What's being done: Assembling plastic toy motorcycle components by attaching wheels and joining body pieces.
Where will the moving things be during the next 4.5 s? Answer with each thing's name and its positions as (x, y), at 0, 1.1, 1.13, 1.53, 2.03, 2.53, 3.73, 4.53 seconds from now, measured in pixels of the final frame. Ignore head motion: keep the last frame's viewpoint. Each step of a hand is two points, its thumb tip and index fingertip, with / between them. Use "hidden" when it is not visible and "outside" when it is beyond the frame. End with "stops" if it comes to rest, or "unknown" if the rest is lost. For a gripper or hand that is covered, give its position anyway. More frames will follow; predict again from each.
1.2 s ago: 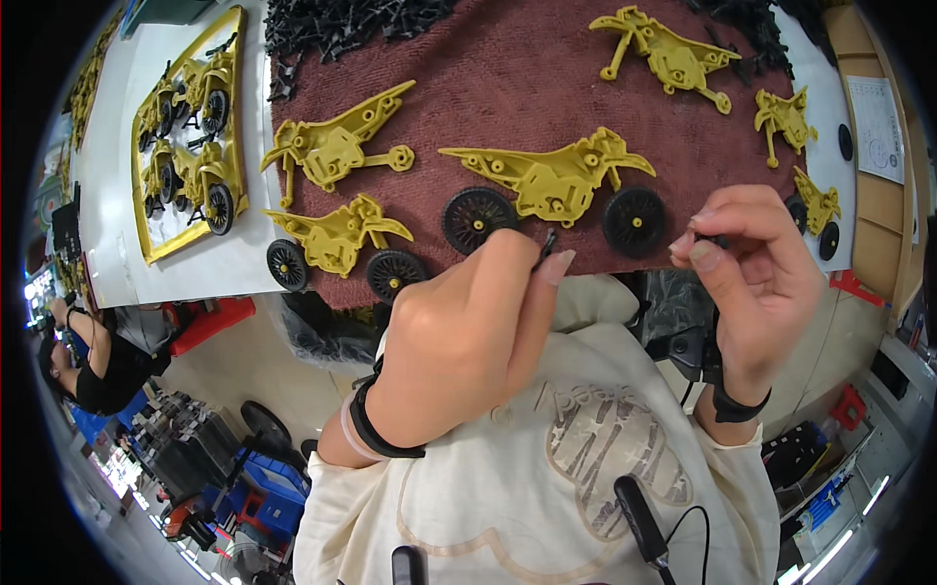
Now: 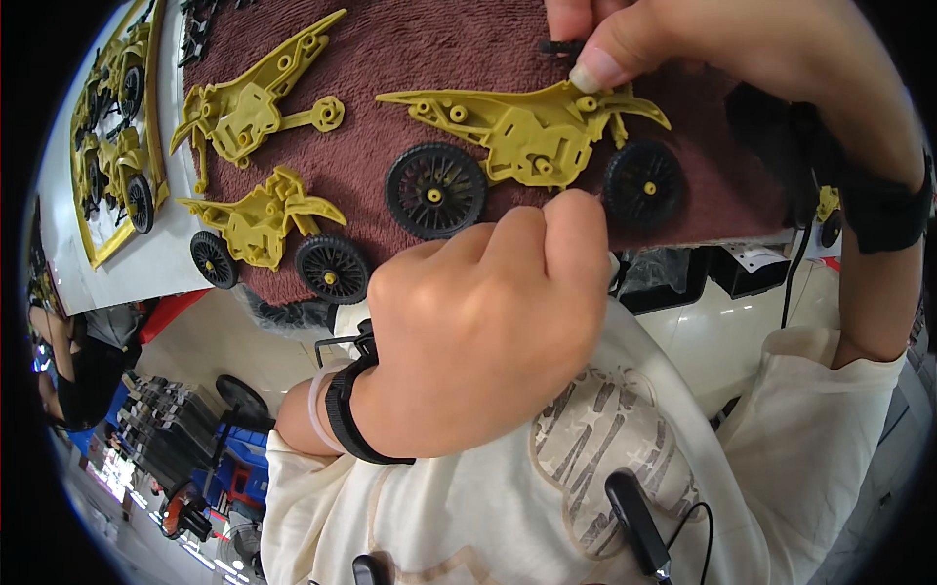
yellow toy motorcycle body half with two black wheels: (536, 136) (532, 126) (535, 122) (527, 134) (531, 164) (525, 164) (523, 174) (550, 167)
small black plastic kickstand: hidden (521, 187) (523, 180) (516, 213) (521, 274) (502, 272) (487, 264) (526, 253)
black plastic handlebar piece: (561, 48) (576, 68) (577, 66) (571, 68) (655, 140) (644, 75) (607, 33) (607, 33)
left hand: (561, 220)/(544, 250) (519, 207)/(484, 228) (517, 208)/(482, 229) (492, 238)/(469, 238) (465, 270)/(487, 232) (473, 288)/(469, 271) (455, 282)/(449, 266) (494, 280)/(481, 273)
right hand: (572, 82)/(589, 41) (606, 91)/(668, 40) (608, 98)/(668, 50) (585, 99)/(624, 40) (624, 226)/(633, 129) (616, 144)/(564, 50) (558, 217)/(534, 132) (599, 202)/(563, 123)

